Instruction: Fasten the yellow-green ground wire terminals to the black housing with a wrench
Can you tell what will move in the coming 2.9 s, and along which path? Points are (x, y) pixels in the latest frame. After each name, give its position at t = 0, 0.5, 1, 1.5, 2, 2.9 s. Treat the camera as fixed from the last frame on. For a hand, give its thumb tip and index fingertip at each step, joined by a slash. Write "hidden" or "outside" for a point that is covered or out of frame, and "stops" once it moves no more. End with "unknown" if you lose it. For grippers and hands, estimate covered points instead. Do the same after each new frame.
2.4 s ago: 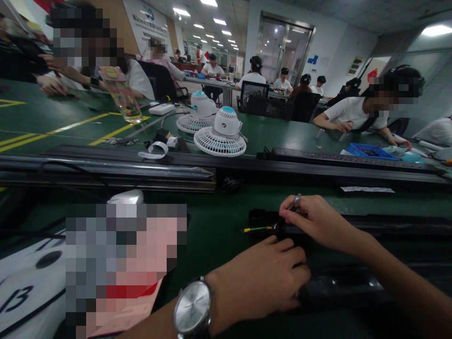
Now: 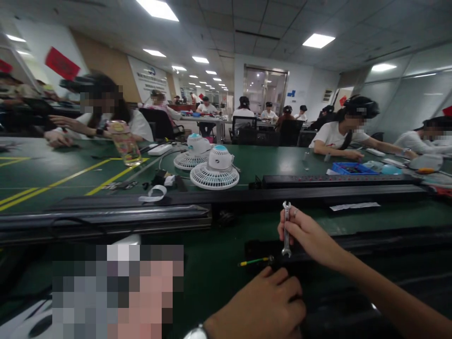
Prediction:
silver open-end wrench: (287, 230) (290, 236) (296, 222) (301, 220) (342, 195) (373, 206)
left hand: (305, 332)/(298, 318) outside/(310, 332) outside/(301, 333) (275, 243)/(281, 251) (281, 260)/(288, 266) (280, 272)/(283, 270)
right hand: (285, 223)/(282, 224) (286, 234)/(281, 236) (295, 228)/(291, 234) (296, 223)/(296, 229) (329, 193)/(315, 199) (351, 202)/(325, 209)

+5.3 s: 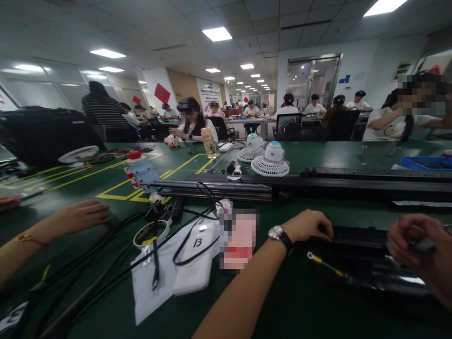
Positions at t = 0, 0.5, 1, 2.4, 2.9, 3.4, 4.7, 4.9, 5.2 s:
silver open-end wrench: hidden (412, 253) (398, 252) (383, 246) (382, 249) (382, 250) (372, 244) (376, 245) (372, 245)
left hand: (335, 242)/(334, 238) (336, 235)/(337, 228) (335, 235)/(333, 233) (342, 235)/(343, 235) stops

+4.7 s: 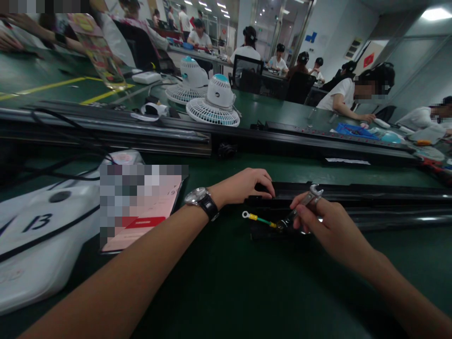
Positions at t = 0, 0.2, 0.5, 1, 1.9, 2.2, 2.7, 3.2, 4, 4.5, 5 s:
silver open-end wrench: (302, 205) (305, 205) (301, 206) (301, 206) (295, 206) (290, 202) (302, 211) (309, 210) (307, 216) stops
right hand: (299, 208)/(291, 210) (302, 205)/(294, 207) (297, 208)/(292, 209) (296, 211)/(290, 209) (291, 212)/(283, 223) (286, 215)/(283, 227) (284, 212)/(284, 220) (286, 213)/(290, 221) stops

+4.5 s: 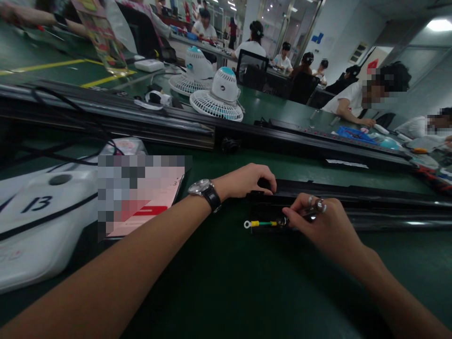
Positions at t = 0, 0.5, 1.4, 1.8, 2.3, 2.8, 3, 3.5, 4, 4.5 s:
silver open-end wrench: (307, 212) (307, 210) (308, 207) (311, 204) (313, 207) (309, 212) (309, 211) (311, 209) (314, 204) (309, 210)
right hand: (285, 213)/(290, 220) (286, 212)/(291, 219) (290, 214)/(290, 211) (294, 210)/(292, 211) (298, 207)/(295, 210) (291, 212)/(288, 215) (291, 212)/(289, 215) (292, 214)/(289, 216) (297, 205)/(294, 212) (295, 208)/(293, 217)

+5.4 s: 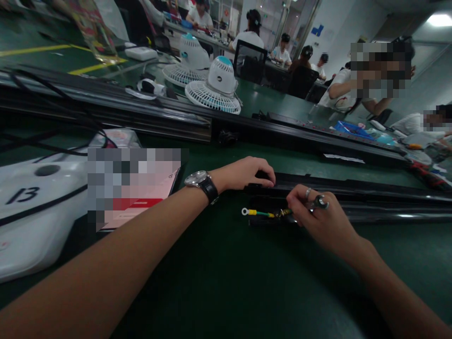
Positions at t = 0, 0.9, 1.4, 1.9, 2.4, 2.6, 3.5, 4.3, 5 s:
silver open-end wrench: (308, 207) (308, 207) (310, 209) (309, 211) (310, 196) (309, 196) (305, 202) (302, 207) (303, 201)
right hand: (289, 200)/(291, 211) (289, 205)/(288, 210) (287, 210)/(287, 213) (290, 218)/(287, 215) (293, 200)/(293, 204) (292, 200)/(292, 206) (284, 204)/(290, 207) (283, 207)/(287, 214) (288, 211)/(286, 206)

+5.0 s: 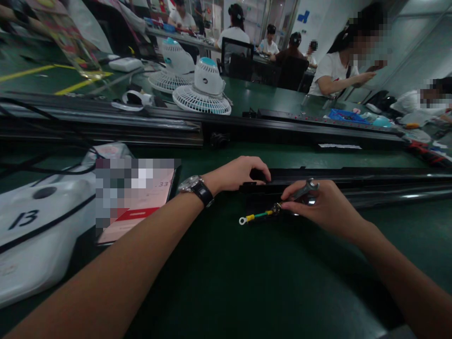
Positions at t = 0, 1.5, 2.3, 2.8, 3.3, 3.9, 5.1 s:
right hand: (284, 206)/(282, 201) (290, 206)/(283, 206) (286, 198)/(286, 197) (285, 199)/(284, 199) (286, 202)/(284, 200) (287, 204)/(282, 205) (291, 194)/(284, 188)

